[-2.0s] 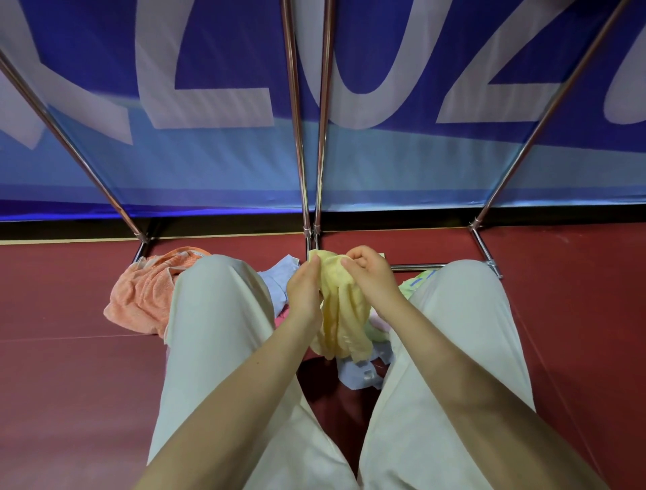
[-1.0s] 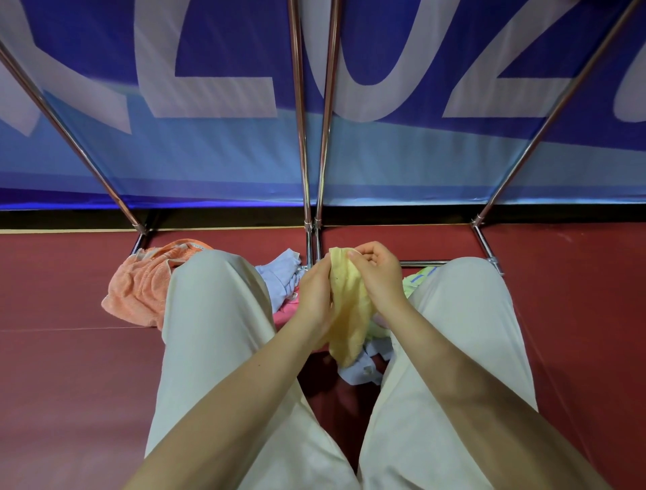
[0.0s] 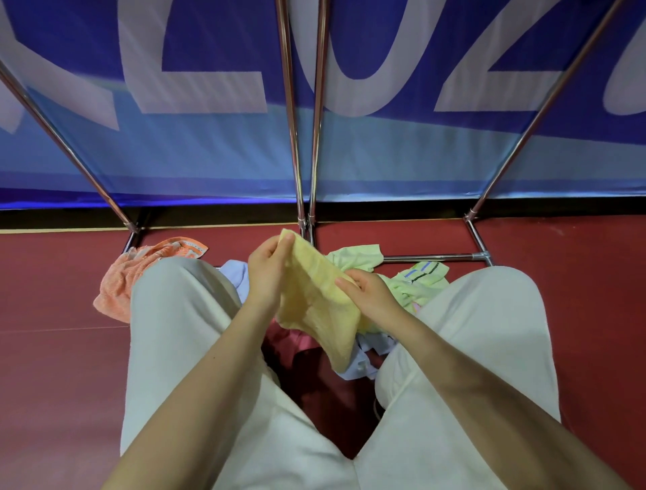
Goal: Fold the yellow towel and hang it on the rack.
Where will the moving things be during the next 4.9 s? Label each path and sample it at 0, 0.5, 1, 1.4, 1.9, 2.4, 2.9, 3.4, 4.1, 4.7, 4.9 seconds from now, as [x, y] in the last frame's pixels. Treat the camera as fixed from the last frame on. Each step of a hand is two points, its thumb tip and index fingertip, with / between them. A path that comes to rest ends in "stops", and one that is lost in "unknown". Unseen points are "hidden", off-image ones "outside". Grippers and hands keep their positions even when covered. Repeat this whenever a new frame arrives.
yellow towel: [318, 296] [283, 289] [309, 281] [323, 295] [321, 284] [313, 282] [326, 297] [338, 289] [339, 293] [340, 295] [345, 298]
left hand: [289, 235]/[293, 255] [232, 223]/[241, 230] [260, 234]/[266, 246] [245, 239]/[249, 250] [238, 240]/[246, 253] [228, 236]/[238, 245] [237, 245]/[245, 257] [277, 247]/[288, 250] [326, 248]/[336, 255] [330, 251]/[341, 258] [340, 256]/[348, 259]
right hand: [335, 279]/[347, 295] [343, 317]/[357, 322] [386, 287]/[388, 288] [405, 268]/[404, 265] [408, 256]/[404, 254] [408, 255]/[402, 254] [407, 254]/[407, 269] [395, 249]/[395, 257] [350, 241]/[346, 250] [341, 250]/[340, 235] [348, 253]/[348, 251]

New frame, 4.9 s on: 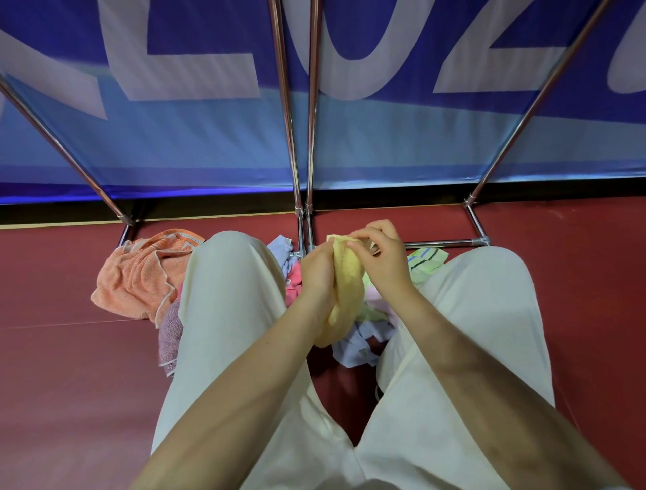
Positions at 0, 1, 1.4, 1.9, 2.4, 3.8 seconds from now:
yellow towel: [345, 288] [346, 289] [329, 274] [304, 297] [326, 286] [334, 281]
left hand: [339, 245]/[348, 248] [348, 233]/[358, 241] [321, 228]/[319, 251] [289, 237]/[294, 256] [286, 239]/[291, 258] [290, 232]/[298, 247]
right hand: [348, 242]/[348, 239] [355, 231]/[356, 237] [329, 245]/[338, 246] [334, 292]/[349, 294] [354, 263]/[364, 261] [360, 240]/[364, 248]

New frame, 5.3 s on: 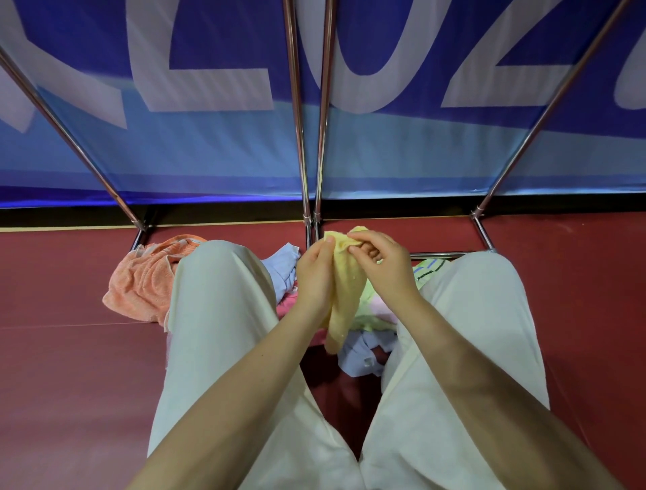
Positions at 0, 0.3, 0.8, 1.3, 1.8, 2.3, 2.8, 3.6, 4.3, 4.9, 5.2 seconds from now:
yellow towel: [345, 288] [346, 294] [348, 290] [343, 294] [327, 286] [340, 302] [331, 271] [298, 264] [358, 296] [360, 215] [414, 76]
left hand: [332, 241]/[343, 253] [329, 242]/[341, 253] [335, 240]/[351, 241] [333, 237]/[348, 246] [319, 239]/[327, 254] [339, 247]/[351, 255] [314, 223]/[329, 226] [249, 205]/[266, 207] [327, 253]/[331, 266] [333, 166]/[314, 147] outside
right hand: [351, 249]/[345, 237] [359, 253]/[361, 252] [349, 251]/[352, 251] [345, 236]/[346, 238] [336, 265]/[332, 249] [360, 264]/[366, 259] [331, 271]/[335, 259] [305, 290]/[309, 288] [365, 262]/[360, 258] [376, 224]/[382, 235] [435, 93]/[443, 110]

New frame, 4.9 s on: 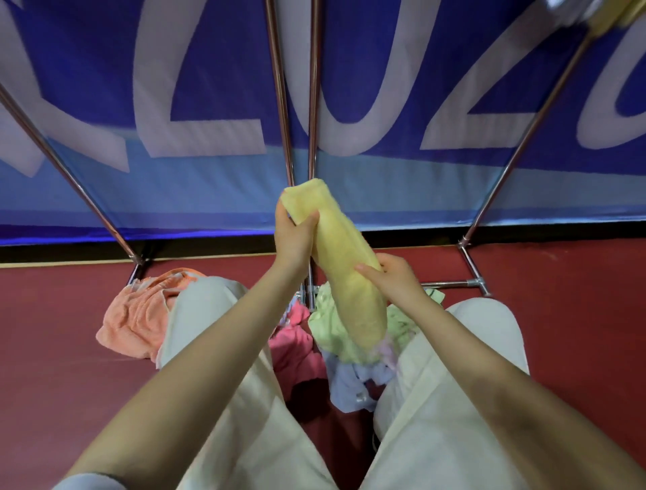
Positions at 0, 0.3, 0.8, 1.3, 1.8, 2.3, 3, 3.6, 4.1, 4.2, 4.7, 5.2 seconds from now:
yellow towel: [341, 258] [379, 145] outside outside outside outside outside outside outside outside outside outside
left hand: [315, 214]/[298, 197] [361, 78]/[331, 42] outside outside outside outside outside outside outside outside outside [340, 129]/[353, 141]
right hand: [356, 266]/[363, 275] [402, 153]/[409, 167] outside outside outside outside outside outside outside outside outside [384, 162]/[379, 162]

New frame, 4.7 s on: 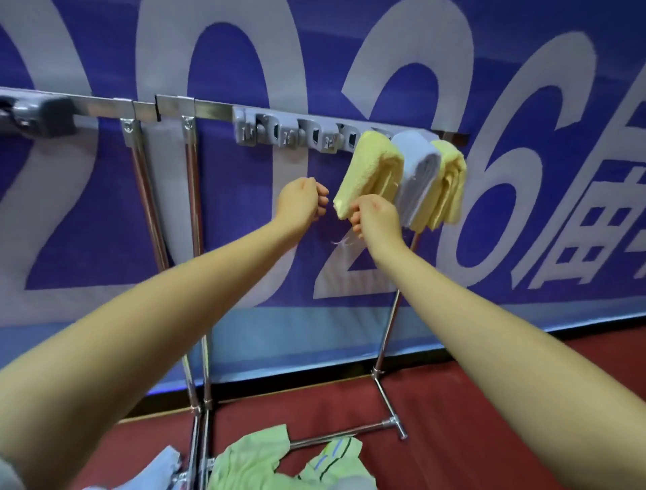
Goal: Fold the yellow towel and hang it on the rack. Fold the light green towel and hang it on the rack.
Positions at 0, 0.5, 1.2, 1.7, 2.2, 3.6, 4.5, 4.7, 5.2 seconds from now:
light green towel: [252, 465] [252, 465] [252, 465] outside [235, 474] outside outside outside outside
left hand: [309, 189]/[324, 196] [197, 327]/[207, 343] outside outside outside outside outside outside outside
right hand: [361, 205]/[349, 210] [247, 353]/[237, 360] outside outside [240, 476]/outside outside outside outside outside

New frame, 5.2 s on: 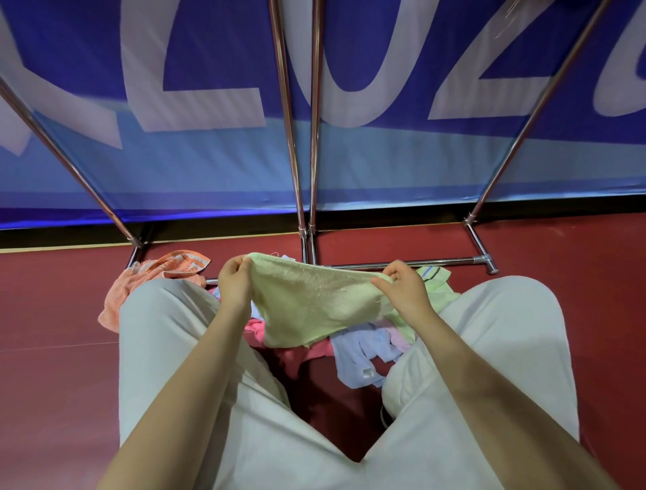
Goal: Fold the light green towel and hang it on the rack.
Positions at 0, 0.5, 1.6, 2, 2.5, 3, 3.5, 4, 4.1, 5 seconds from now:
light green towel: [313, 298] [319, 306] [337, 317] [352, 308] [344, 308] [343, 320] [339, 336] [353, 294] [359, 293] [338, 317]
left hand: [246, 260]/[253, 260] [276, 262]/[281, 265] [312, 287]/[308, 299] [317, 297]/[305, 304] [299, 282]/[298, 287] [310, 283]/[313, 286] [325, 284]/[324, 290] [301, 277]/[290, 288] [300, 273]/[292, 282] [307, 273]/[306, 291]
right hand: [372, 279]/[384, 280] [362, 280]/[367, 285] [367, 276]/[364, 289] [413, 262]/[405, 264] [441, 266]/[429, 272] [376, 286]/[375, 289] [347, 292]/[345, 300] [408, 267]/[402, 274] [417, 268]/[410, 273] [371, 292]/[360, 291]

